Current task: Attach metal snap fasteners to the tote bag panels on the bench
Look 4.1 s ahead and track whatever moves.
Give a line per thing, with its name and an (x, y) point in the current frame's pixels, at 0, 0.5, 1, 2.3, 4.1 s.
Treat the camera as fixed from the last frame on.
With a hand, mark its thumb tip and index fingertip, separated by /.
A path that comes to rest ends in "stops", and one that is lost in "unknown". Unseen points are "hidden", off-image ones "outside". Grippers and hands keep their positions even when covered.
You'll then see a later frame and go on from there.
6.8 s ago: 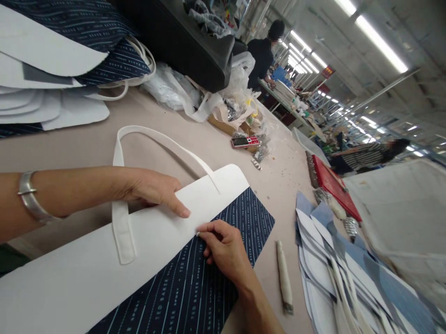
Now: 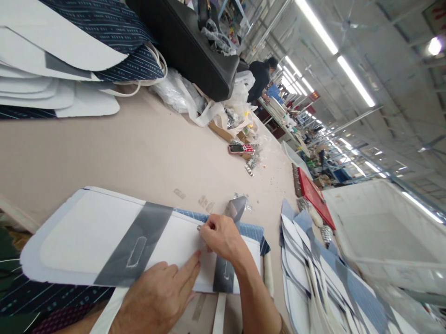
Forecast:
tape-wrapped hand tool: (268, 276) hidden hidden (228, 225) (197, 214)
right hand: (207, 231)/(207, 236) (252, 234)/(249, 236) unknown

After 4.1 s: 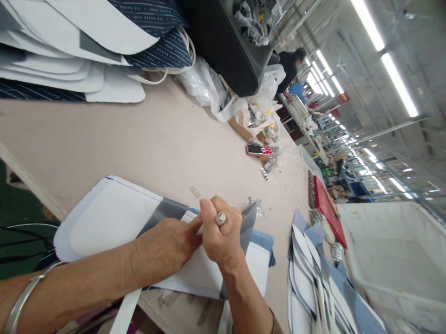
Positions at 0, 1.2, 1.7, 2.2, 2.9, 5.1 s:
navy and white tote bag panel: (164, 241) hidden outside outside stops
navy and white tote bag panel: (115, 23) (115, 23) (115, 23) (115, 23) (115, 23) outside
tape-wrapped hand tool: (216, 221) outside hidden hidden outside outside
metal snap fastener: hidden hidden hidden (216, 262) (205, 262) hidden
right hand: (204, 201)/(212, 224) outside/(386, 320) outside (351, 321)/(351, 309) (258, 253)/(257, 240) unknown

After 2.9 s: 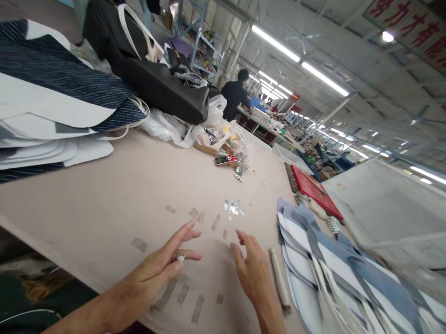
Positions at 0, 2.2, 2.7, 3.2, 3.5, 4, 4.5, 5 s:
navy and white tote bag panel: (59, 97) outside (178, 235) (178, 249) (177, 251) (174, 253) (187, 251) (164, 278)
left hand: (180, 254)/(190, 223) (49, 68)/(64, 79) unknown

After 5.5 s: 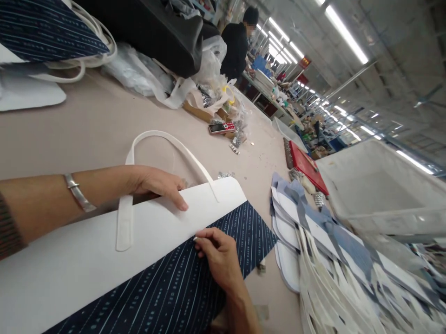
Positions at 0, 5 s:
right hand: (196, 238)/(194, 238) (242, 191)/(237, 190)

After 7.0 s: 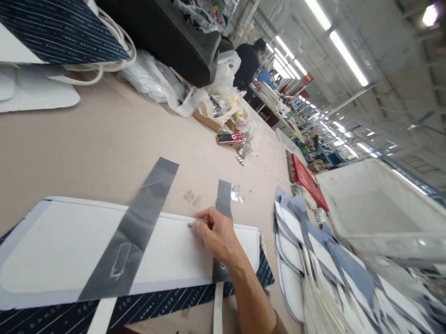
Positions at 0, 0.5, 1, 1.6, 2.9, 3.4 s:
navy and white tote bag panel: (129, 255) (129, 255) (128, 249) (126, 245) (130, 242) (127, 250)
tape-wrapped hand tool: hidden (262, 256) (244, 242) (218, 221) (212, 216) (199, 208)
right hand: (198, 223)/(196, 221) (271, 265)/(273, 250) unknown

